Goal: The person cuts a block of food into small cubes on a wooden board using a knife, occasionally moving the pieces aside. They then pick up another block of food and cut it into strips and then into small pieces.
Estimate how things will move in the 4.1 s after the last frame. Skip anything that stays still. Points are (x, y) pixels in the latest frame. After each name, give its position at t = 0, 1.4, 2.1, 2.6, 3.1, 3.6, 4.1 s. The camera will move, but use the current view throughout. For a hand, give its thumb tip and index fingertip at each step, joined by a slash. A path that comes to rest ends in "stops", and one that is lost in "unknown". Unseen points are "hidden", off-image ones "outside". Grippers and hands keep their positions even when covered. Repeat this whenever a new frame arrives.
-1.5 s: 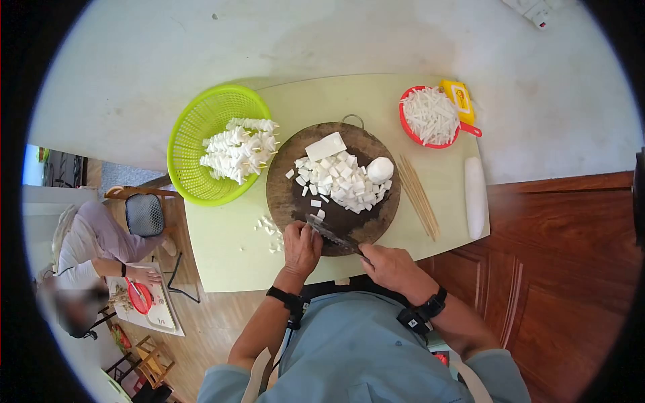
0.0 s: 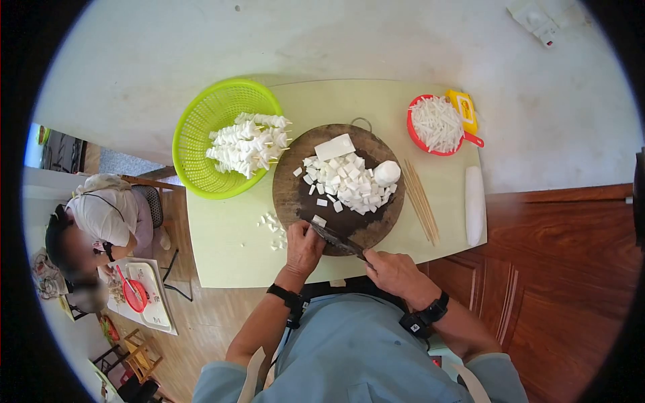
cleaver knife: (340, 243) (332, 230) (341, 239) (339, 238) (341, 219) (338, 240) (338, 220)
right hand: (367, 266)/(372, 259) (360, 250)/(363, 242) (366, 261)/(372, 253) (367, 260)/(372, 253) (361, 242)/(367, 236) (365, 262)/(371, 255) (359, 243)/(365, 235)

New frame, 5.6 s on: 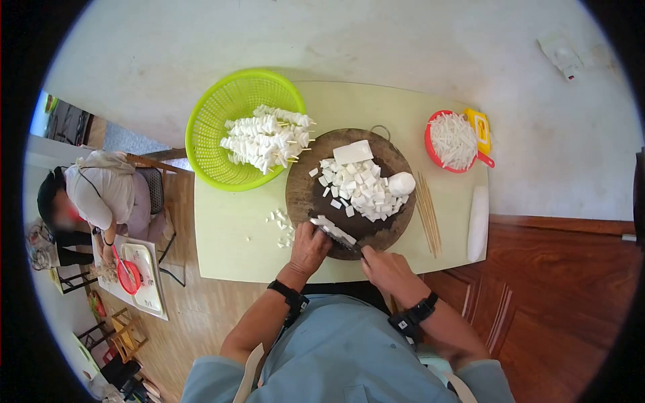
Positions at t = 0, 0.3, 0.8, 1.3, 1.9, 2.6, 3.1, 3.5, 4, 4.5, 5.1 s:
cleaver knife: (341, 240) (360, 227) (344, 249) (348, 233) (342, 251) (343, 252) (339, 245) (353, 241) (347, 250) (340, 238) (349, 252)
right hand: (364, 263)/(372, 257) (372, 250)/(378, 245) (368, 274)/(374, 268) (369, 260)/(376, 253) (367, 277)/(374, 270) (367, 278)/(373, 269) (361, 266)/(368, 260) (373, 264)/(379, 258) (370, 276)/(375, 268) (365, 259)/(371, 253) (370, 276)/(377, 270)

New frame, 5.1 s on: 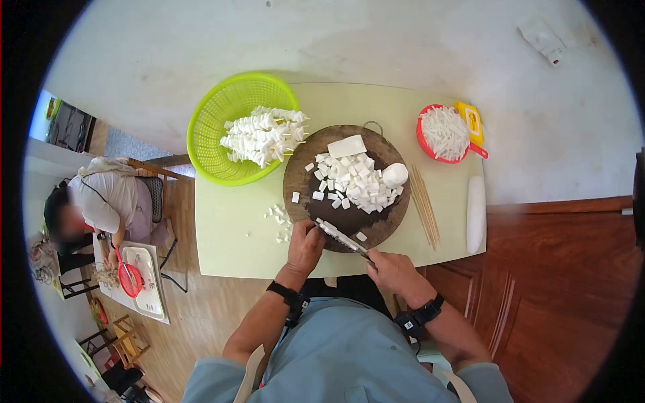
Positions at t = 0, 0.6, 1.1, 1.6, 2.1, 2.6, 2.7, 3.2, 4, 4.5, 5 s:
cleaver knife: (346, 242) (343, 238) (350, 234) (351, 241) (348, 240) (335, 232) (335, 229) (360, 225) (371, 226) (374, 222) (391, 226)
left hand: (322, 237)/(320, 228) (322, 235)/(321, 229) (319, 234)/(318, 227) (321, 233)/(319, 226) (321, 232)/(319, 226) (324, 234)/(321, 227) (324, 234)/(319, 226) (326, 219)/(320, 206) (367, 238)/(360, 206) (369, 230)/(371, 203) (358, 217)/(362, 189)
right hand: (368, 266)/(374, 259) (362, 259)/(369, 251) (367, 258)/(375, 253) (369, 263)/(375, 255) (366, 263)/(372, 256) (355, 256)/(361, 248) (356, 255)/(362, 248) (379, 250)/(389, 240) (380, 244)/(389, 232) (385, 238)/(394, 226) (417, 255)/(425, 242)

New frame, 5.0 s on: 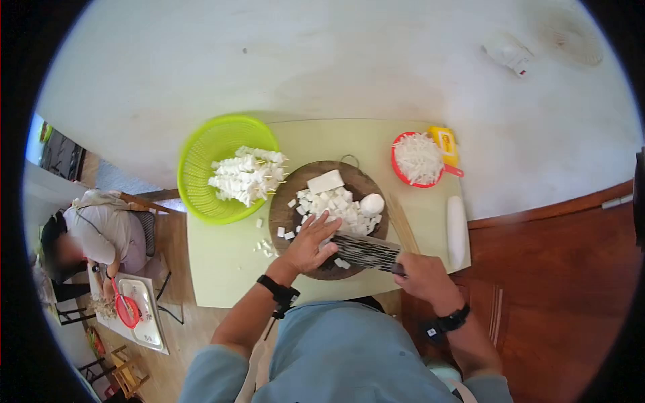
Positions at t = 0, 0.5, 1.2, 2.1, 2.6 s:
cleaver knife: (369, 253) (382, 260) (375, 267) (391, 270) (386, 265)
small white radish piece: (259, 223) (258, 224) (285, 228) hidden hidden
small clump of white radish pieces: (343, 263) (343, 263) (343, 263) (343, 262) (324, 232)
left hand: (338, 247)/(340, 222) (260, 231)/(254, 226) (286, 233)/(281, 231) (341, 270)/(343, 261) (330, 247)/(328, 239)
right hand: (396, 277)/(403, 265) (397, 286)/(408, 274) (390, 293)/(398, 281) (400, 295)/(408, 284) (397, 294)/(406, 284)

